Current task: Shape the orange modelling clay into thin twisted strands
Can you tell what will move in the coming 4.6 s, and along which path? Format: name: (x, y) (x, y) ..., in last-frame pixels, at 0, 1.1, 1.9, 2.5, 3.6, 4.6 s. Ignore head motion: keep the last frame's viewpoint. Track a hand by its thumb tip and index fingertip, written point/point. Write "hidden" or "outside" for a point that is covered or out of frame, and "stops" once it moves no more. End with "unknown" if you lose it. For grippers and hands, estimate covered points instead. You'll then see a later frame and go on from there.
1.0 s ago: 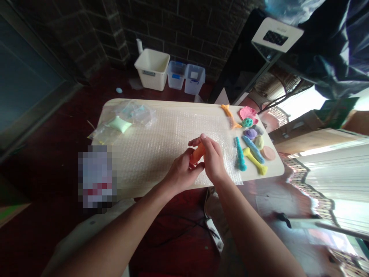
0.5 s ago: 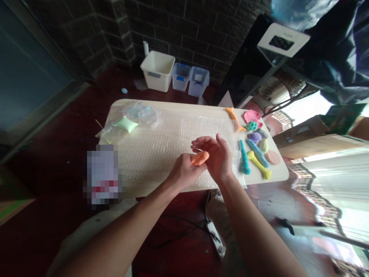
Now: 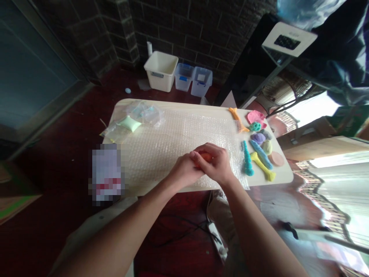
orange modelling clay: (204, 157) hidden (192, 158) (191, 149) (188, 141) (193, 154)
right hand: (192, 154)/(193, 157) (181, 161)/(184, 166) (221, 139)/(212, 149) (213, 148)/(214, 143) (197, 152)/(196, 149) (200, 151)/(203, 147)

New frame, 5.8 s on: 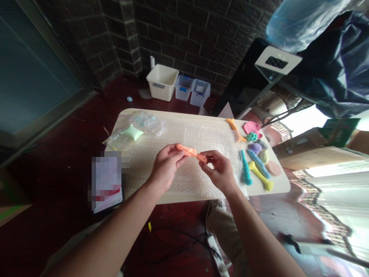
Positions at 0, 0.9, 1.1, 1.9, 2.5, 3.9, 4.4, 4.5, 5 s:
orange modelling clay: (191, 152) (198, 159) (197, 165) (196, 161) (194, 152) (200, 163) (197, 159) (199, 159) (193, 157)
left hand: (187, 150)/(183, 148) (193, 155)/(195, 151) (196, 163)/(200, 160) (197, 160)/(195, 158) (190, 153)/(187, 146) (203, 164)/(200, 162) (199, 155)/(195, 154) (200, 157)/(196, 155) (201, 158)/(200, 158)
right hand: (199, 162)/(200, 156) (208, 152)/(204, 154) (208, 152)/(205, 150) (203, 161)/(202, 157) (209, 152)/(205, 156) (209, 162)/(209, 158) (208, 160)/(210, 159) (206, 161)/(208, 158) (195, 168)/(197, 167)

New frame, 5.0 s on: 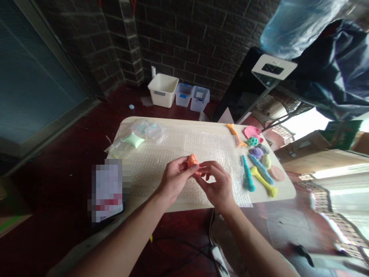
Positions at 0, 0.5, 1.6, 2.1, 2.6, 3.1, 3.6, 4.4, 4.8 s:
orange modelling clay: (194, 164) (206, 169) hidden hidden hidden (196, 188) (195, 181) (201, 177) (204, 175)
left hand: (202, 164)/(200, 165) (208, 174)/(206, 165) (180, 159)/(195, 156) (179, 157)/(204, 162) unknown
right hand: (196, 175)/(197, 174) (199, 168)/(197, 156) (180, 182)/(177, 157) (192, 178)/(184, 156) (189, 171)/(181, 173) (199, 165)/(199, 177) (194, 172)/(198, 185) (198, 176)/(201, 192) (209, 165)/(206, 176)

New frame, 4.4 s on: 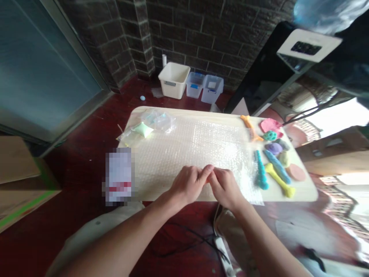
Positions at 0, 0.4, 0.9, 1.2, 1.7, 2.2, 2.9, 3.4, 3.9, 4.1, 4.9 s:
left hand: (215, 165)/(203, 188) (217, 168)/(218, 174) (215, 173)/(213, 166) (214, 168)/(215, 167) (212, 168)/(211, 163) (212, 165)/(211, 159) (212, 164)/(209, 158) (210, 164)/(207, 156) (210, 166)/(208, 155) (211, 168)/(209, 158) (209, 166)/(208, 162)
right hand: (207, 169)/(209, 184) (219, 158)/(216, 169) (213, 164)/(211, 163) (213, 164)/(213, 161) (213, 166)/(213, 161) (212, 170)/(212, 163) (215, 169)/(216, 161) (216, 169)/(216, 161) (223, 161)/(218, 168) (223, 160)/(218, 168) (212, 174)/(212, 168)

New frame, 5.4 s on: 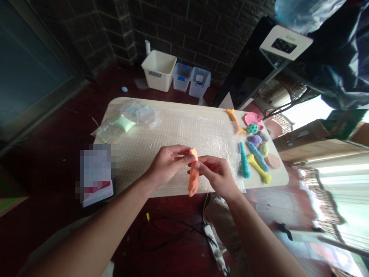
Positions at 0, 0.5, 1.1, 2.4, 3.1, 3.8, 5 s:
orange modelling clay: (194, 172) (183, 175) (181, 174) (181, 173) (183, 172) (190, 163) (179, 168)
left hand: (198, 156)/(198, 159) (201, 163)/(198, 173) (200, 164)/(197, 171) (198, 166)/(199, 168) (197, 164)/(199, 165) (198, 163)/(198, 163) (193, 156)/(194, 158)
right hand: (196, 164)/(190, 164) (201, 165)/(195, 151) (199, 168)/(196, 162) (200, 165)/(196, 165) (197, 171)/(196, 157) (198, 168)/(196, 162) (196, 164)/(196, 158)

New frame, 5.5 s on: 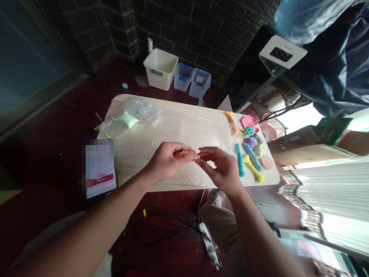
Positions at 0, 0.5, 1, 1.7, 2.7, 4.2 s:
orange modelling clay: (183, 155) (182, 156) (183, 156) (183, 158) (187, 155) (187, 163)
left hand: (196, 156)/(197, 156) (197, 158)/(197, 158) (196, 158)/(196, 161) (198, 160)/(197, 161) (198, 157)/(198, 158) (195, 155)/(191, 167)
right hand: (197, 161)/(197, 153) (198, 159)/(196, 157) (198, 158)/(197, 163) (198, 159)/(198, 169) (197, 160)/(197, 159) (196, 163)/(196, 155)

